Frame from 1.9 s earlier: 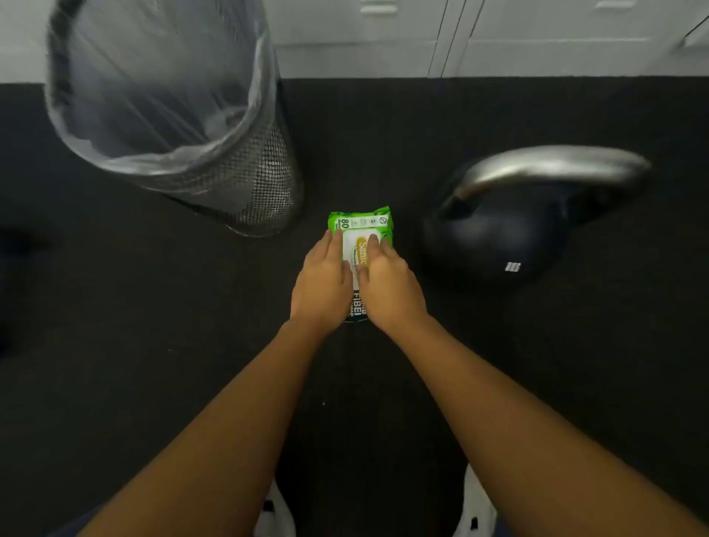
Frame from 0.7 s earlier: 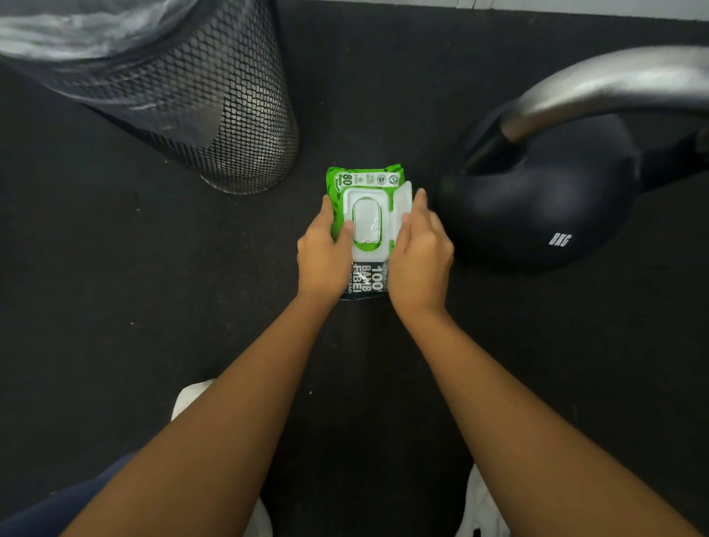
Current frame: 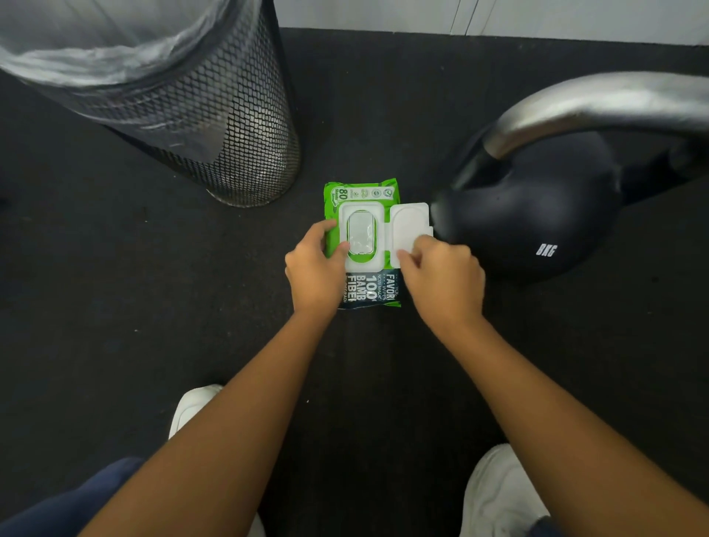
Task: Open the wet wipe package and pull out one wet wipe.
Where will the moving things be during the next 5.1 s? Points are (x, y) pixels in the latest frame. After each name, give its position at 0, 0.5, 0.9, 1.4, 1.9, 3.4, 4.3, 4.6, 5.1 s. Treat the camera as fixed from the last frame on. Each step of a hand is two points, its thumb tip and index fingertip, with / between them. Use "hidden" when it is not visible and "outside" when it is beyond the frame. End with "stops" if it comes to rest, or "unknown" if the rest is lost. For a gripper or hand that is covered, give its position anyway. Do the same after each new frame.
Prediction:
white wet wipe: hidden hidden hidden hidden (360, 231) (412, 310) (397, 319) (398, 311) (398, 313)
left hand: (346, 242)/(334, 221) (346, 245)/(336, 223) (347, 245)/(337, 224) (356, 228)/(348, 203) (352, 206)/(353, 209) (360, 233)/(363, 217) (368, 253)/(355, 242) (342, 253)/(340, 242) (351, 241)/(330, 239)
right hand: (403, 248)/(413, 260) (370, 257)/(370, 253) (391, 275)/(382, 270) (370, 197)/(366, 187) (367, 232)/(371, 229) (438, 232)/(432, 240) (404, 246)/(394, 255) (369, 239)/(381, 250) (364, 241)/(383, 249)

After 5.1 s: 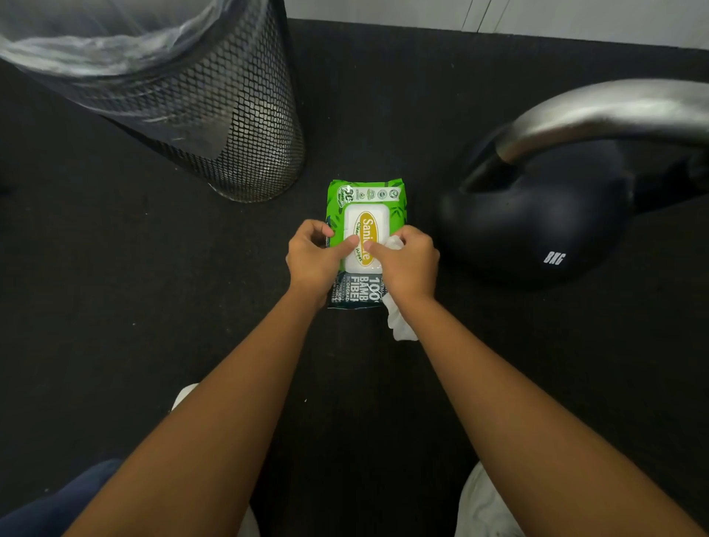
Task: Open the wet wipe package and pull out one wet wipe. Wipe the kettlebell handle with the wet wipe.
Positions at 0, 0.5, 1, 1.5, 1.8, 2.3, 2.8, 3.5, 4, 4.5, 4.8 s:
white wet wipe: (399, 316) (399, 231) outside hidden hidden outside (672, 115) (639, 134) (687, 183) (667, 147) (631, 136)
left hand: (354, 241)/(332, 238) (391, 183)/(401, 205) unknown
right hand: (367, 241)/(386, 250) (431, 167)/(406, 160) unknown

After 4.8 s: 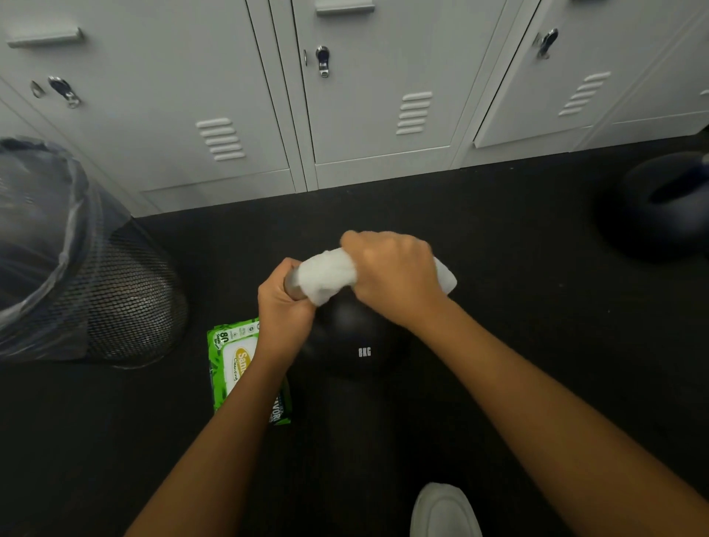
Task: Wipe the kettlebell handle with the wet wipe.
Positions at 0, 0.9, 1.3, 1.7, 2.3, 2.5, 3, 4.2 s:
white wet wipe: (354, 273) (417, 271) (409, 268) (371, 274) (408, 270) (376, 263) (352, 272) (381, 264)
left hand: (330, 287)/(318, 279) (324, 284)/(317, 272) (323, 283)/(314, 274) (311, 297)/(297, 268) (324, 284)/(314, 280) (325, 282)/(315, 277) (327, 284)/(315, 280) (383, 378)/(389, 301)
right hand: (358, 267)/(358, 256) (385, 268)/(398, 254) (373, 272)/(382, 256) (305, 274)/(300, 258) (382, 272)/(390, 258) (365, 263)/(371, 256) (349, 268)/(358, 254) (367, 271)/(380, 253)

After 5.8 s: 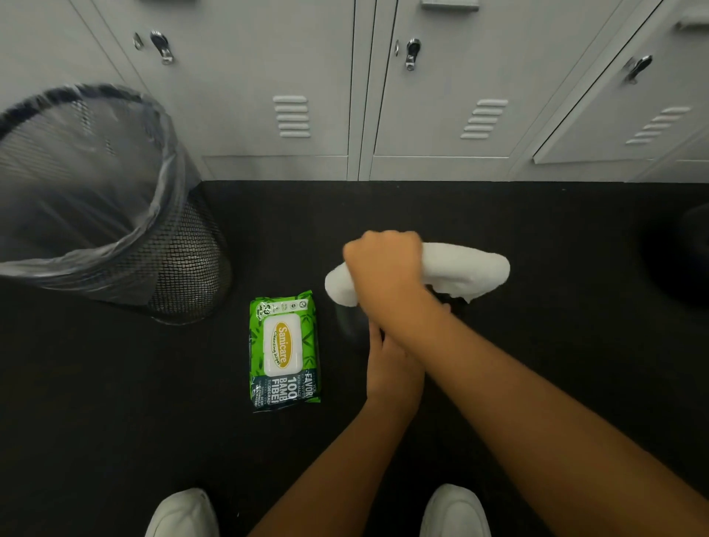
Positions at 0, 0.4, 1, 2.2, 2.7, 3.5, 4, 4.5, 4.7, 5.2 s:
white wet wipe: (427, 271) (418, 272) (476, 284) (438, 264) (433, 263) (424, 263) (402, 253) (445, 267) (436, 262) (388, 262)
left hand: (435, 366)/(432, 300) (421, 363)/(438, 309) (415, 375)/(436, 301) (419, 373)/(439, 300) unknown
right hand: (377, 288)/(376, 261) (374, 275)/(368, 252) (445, 288)/(451, 257) (424, 265)/(438, 247) unknown

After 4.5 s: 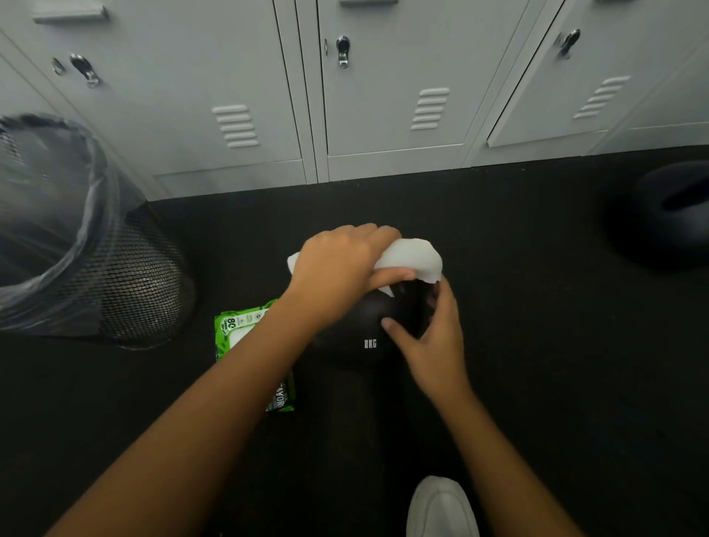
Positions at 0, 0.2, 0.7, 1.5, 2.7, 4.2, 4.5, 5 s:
white wet wipe: (388, 261) (378, 257) (335, 262) (336, 257) (317, 274) (325, 266) stops
left hand: (409, 267)/(394, 236) (363, 265)/(350, 240) (335, 282)/(322, 258) (341, 263)/(332, 253) (337, 280)/(326, 258) (334, 278)/(318, 260) (335, 283)/(329, 258) (334, 277)/(321, 259)
right hand: (381, 325)/(428, 275) (356, 356)/(384, 308) (339, 355)/(351, 291) stops

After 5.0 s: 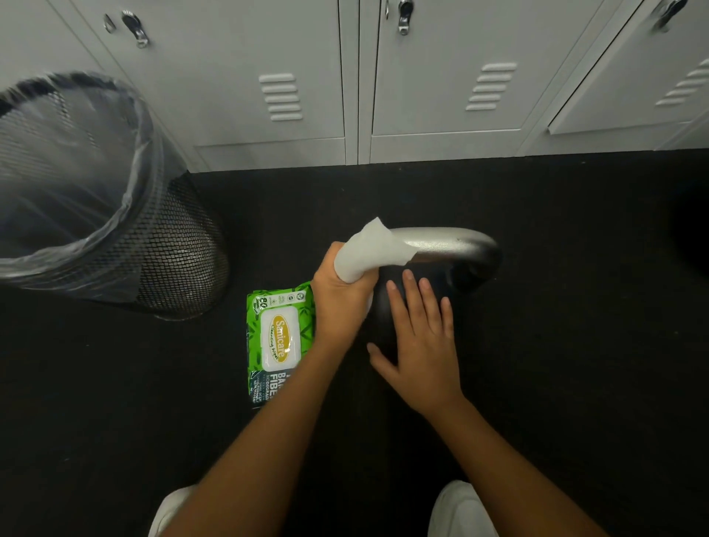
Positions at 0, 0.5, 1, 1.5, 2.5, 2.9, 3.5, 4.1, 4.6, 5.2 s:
white wet wipe: (368, 251) (375, 246) (473, 253) (416, 255) (473, 276) (473, 269) (478, 266) (425, 250) (450, 245) (438, 254)
left hand: (377, 264)/(365, 244) (385, 246)/(370, 232) (470, 287)/(484, 182) (434, 375)/(425, 317) (433, 352)/(417, 269) (432, 356)/(414, 271) (430, 358)/(415, 273) (379, 247)/(375, 218) (439, 345)/(421, 264) (418, 335)/(408, 283)
right hand: (370, 343)/(396, 279) (372, 342)/(395, 279) (474, 336)/(508, 291) (382, 274)/(388, 226) (440, 281)/(446, 251) (440, 258)/(461, 238) (441, 264)/(456, 244) (358, 331)/(365, 295) (432, 259)/(446, 236) (371, 261)/(364, 237)

